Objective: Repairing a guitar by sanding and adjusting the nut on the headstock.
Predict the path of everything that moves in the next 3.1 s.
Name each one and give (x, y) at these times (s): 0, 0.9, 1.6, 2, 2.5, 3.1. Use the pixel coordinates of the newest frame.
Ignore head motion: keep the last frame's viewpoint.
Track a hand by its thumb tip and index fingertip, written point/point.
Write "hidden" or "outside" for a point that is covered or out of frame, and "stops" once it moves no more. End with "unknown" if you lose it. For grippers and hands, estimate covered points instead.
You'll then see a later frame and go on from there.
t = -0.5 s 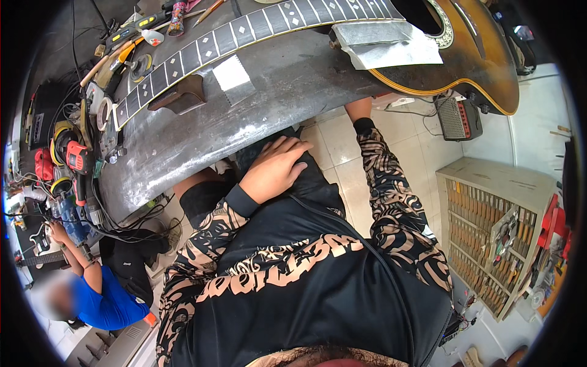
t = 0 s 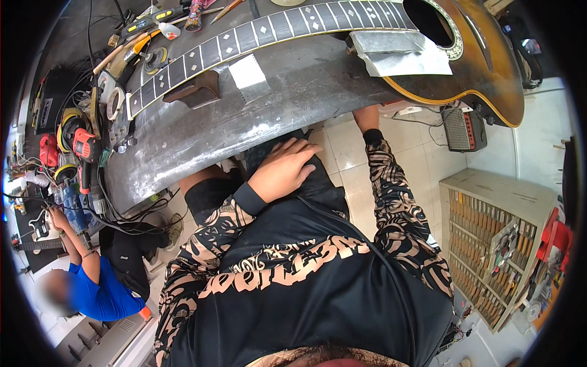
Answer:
long brown sanding block: hidden (416, 108) hidden hidden hidden (464, 123)
left hand: (308, 168)/(315, 148) (316, 173)/(323, 154) (317, 168)/(323, 150) (301, 171)/(306, 157) (301, 168)/(305, 159) (343, 202)/(335, 201)
right hand: (348, 101)/(354, 92) (437, 114)/(422, 110) (448, 85)/(439, 80) (442, 77)/(434, 74) (402, 96)/(396, 97) (351, 213)/(355, 205)

